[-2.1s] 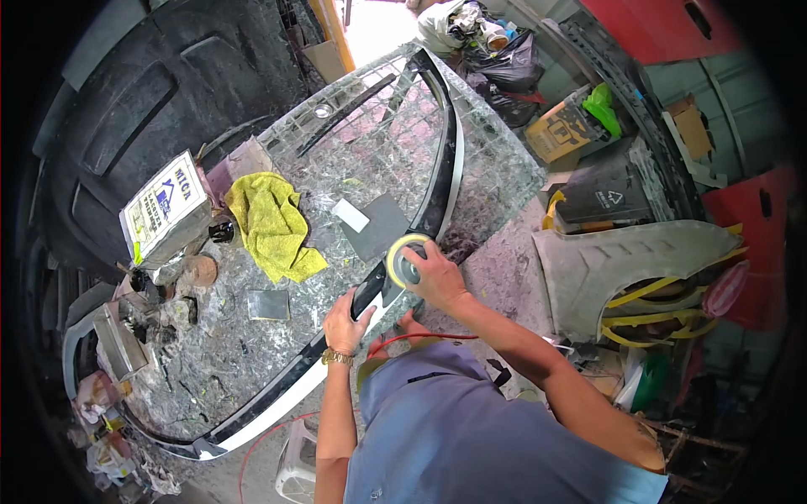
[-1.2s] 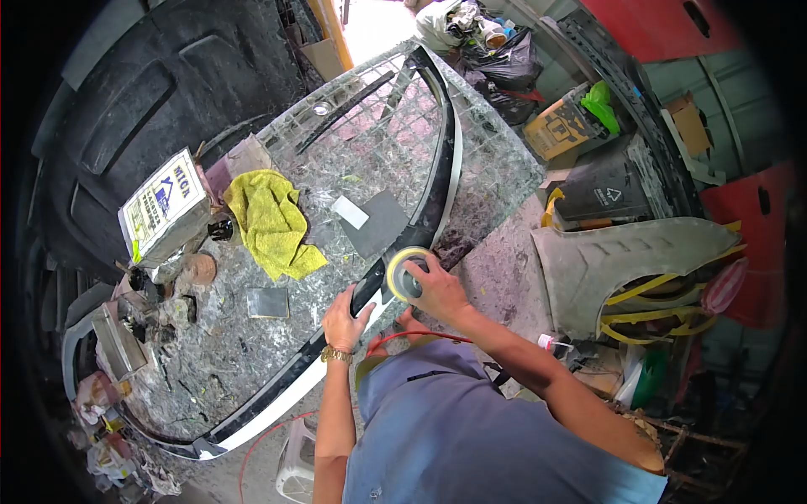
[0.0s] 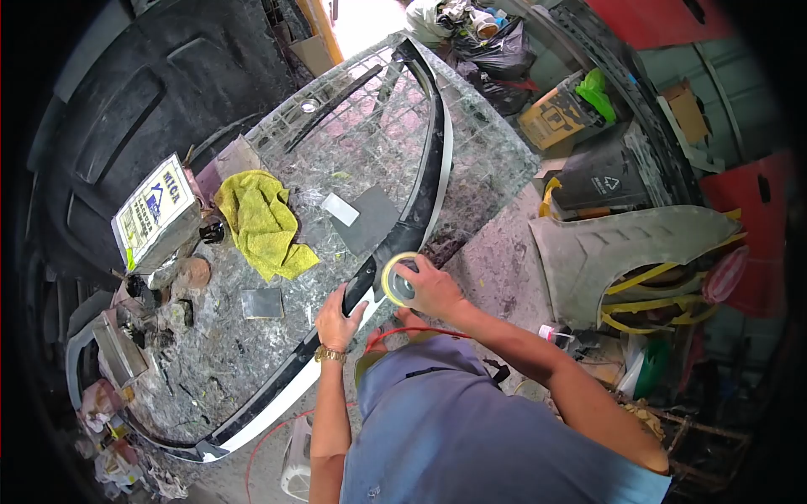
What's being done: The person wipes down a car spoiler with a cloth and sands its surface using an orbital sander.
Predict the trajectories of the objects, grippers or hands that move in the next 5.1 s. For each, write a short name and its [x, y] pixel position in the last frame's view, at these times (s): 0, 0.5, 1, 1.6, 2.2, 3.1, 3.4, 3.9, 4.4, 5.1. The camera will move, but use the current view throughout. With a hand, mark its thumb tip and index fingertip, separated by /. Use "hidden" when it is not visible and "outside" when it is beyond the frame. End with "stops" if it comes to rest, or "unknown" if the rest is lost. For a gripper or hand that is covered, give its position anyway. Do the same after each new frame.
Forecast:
orbital sander with yellow pad and red cord: [405, 280] [405, 278] [411, 274] [409, 292] [411, 286] [417, 266] [418, 263] [418, 258] [423, 258] [429, 260]
right hand: [406, 294]/[397, 263] [404, 300]/[401, 267] [409, 291]/[402, 264] [408, 306]/[403, 274] [412, 305]/[408, 271] [413, 290]/[411, 256] [415, 286]/[412, 253] [418, 278]/[414, 250] [426, 275]/[420, 249] [434, 276]/[429, 248]

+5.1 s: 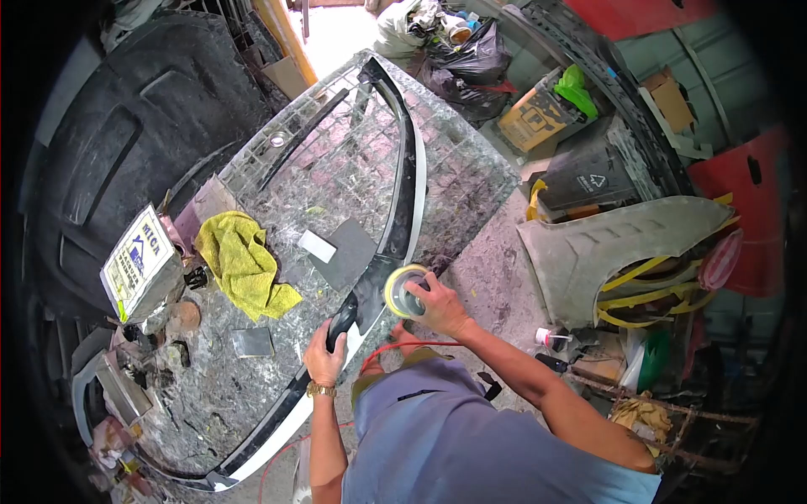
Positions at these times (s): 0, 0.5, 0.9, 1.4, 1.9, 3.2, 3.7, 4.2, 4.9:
orbital sander with yellow pad and red cord: [409, 292] [412, 289] [412, 289] [407, 285] [406, 288] [400, 293] [394, 287] [390, 287] [388, 297]
right hand: [415, 308]/[407, 281] [418, 305]/[410, 279] [417, 307]/[408, 281] [415, 305]/[406, 278] [414, 306]/[403, 281] [408, 314]/[397, 282] [399, 309]/[389, 282] [398, 307]/[384, 280] [395, 317]/[385, 286]

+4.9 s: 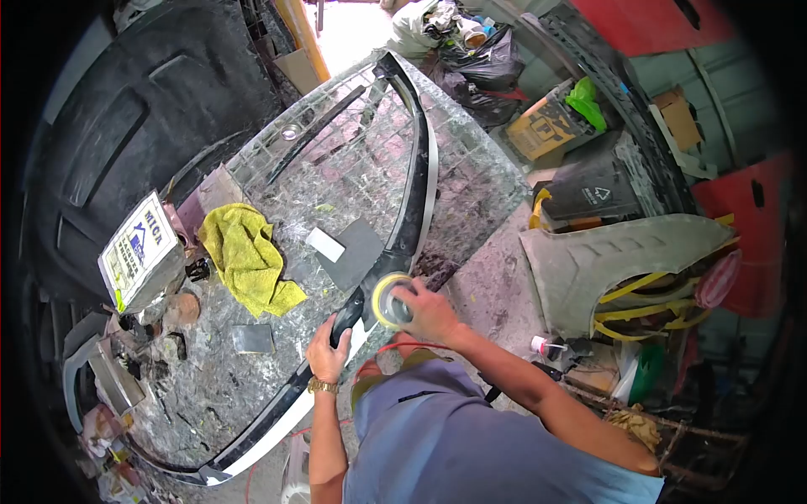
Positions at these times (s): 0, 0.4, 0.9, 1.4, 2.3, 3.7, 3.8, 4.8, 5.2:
orbital sander with yellow pad and red cord: [396, 301] [396, 307] [400, 302] [399, 301] [400, 303] [404, 282] [404, 287] [409, 279] [405, 292]
right hand: [402, 321]/[394, 290] [404, 323]/[395, 291] [408, 321]/[397, 288] [406, 319]/[395, 288] [406, 319]/[398, 286] [411, 301]/[400, 275] [413, 301]/[401, 276] [419, 297]/[408, 272] [413, 309]/[404, 279]

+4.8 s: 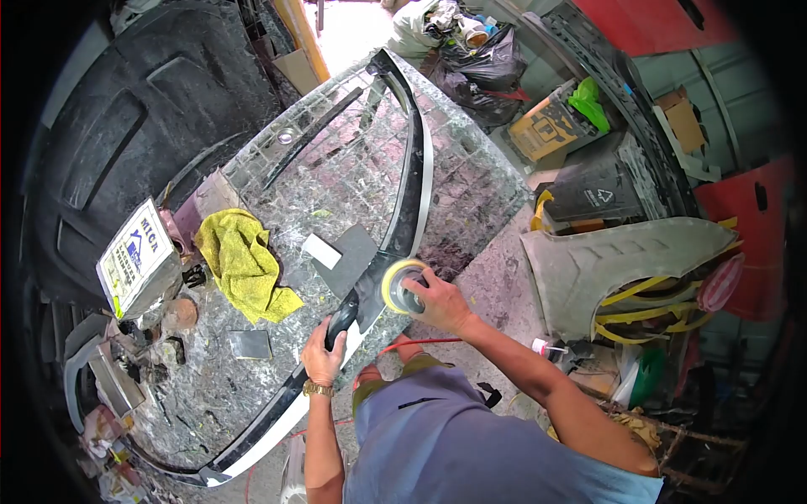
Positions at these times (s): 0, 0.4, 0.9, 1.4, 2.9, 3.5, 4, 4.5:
orbital sander with yellow pad and red cord: [406, 287] [401, 301] [399, 291] [397, 298] [393, 311] [396, 313] [390, 320] [392, 304]
right hand: [416, 306]/[404, 280] [409, 317]/[400, 288] [403, 312]/[397, 283] [403, 318]/[394, 286] [397, 331]/[390, 302] [399, 332]/[392, 302] [394, 337]/[386, 308] [396, 324]/[389, 292]

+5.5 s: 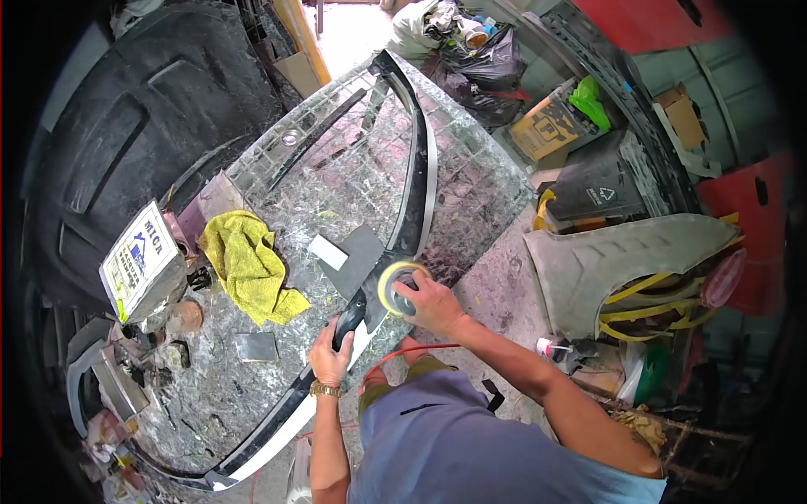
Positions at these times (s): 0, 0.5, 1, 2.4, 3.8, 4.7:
orbital sander with yellow pad and red cord: [403, 289] [403, 285] [393, 305] [395, 299] [397, 293] [411, 287]

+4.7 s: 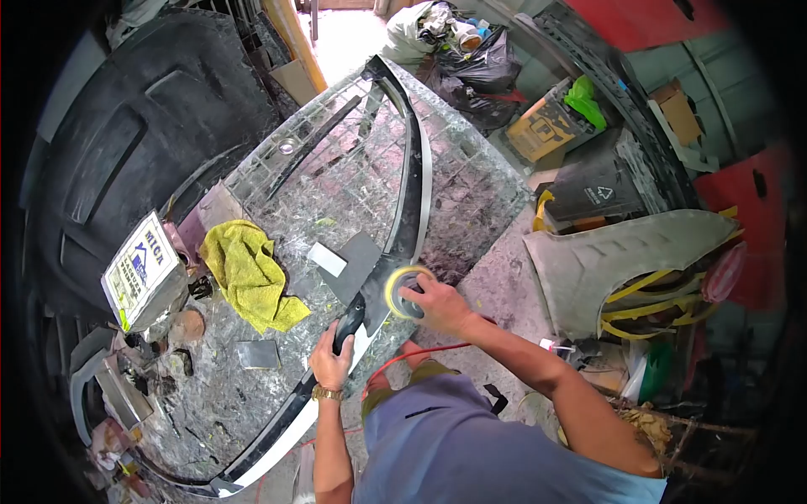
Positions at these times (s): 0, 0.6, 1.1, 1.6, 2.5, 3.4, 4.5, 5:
orbital sander with yellow pad and red cord: [410, 292] [503, 284] [498, 292] [445, 326] [414, 437] [464, 418] [442, 488] outside
black and white car spoiler: [301, 401] [311, 396] [310, 402] [310, 402] [310, 402] [329, 428] [306, 441] [306, 441]
left hand: [351, 334]/[336, 319] [378, 335]/[353, 309] [425, 352]/[405, 329] [468, 360]/[447, 338] [438, 435]/[427, 438] [474, 411]/[469, 413] [446, 488]/[445, 485] outside
right hand: [415, 314]/[403, 289] [499, 296]/[517, 267] [496, 302]/[511, 274] [457, 355]/[475, 318] [433, 322]/[410, 306] [419, 276]/[418, 262] [387, 386]/[379, 362] outside

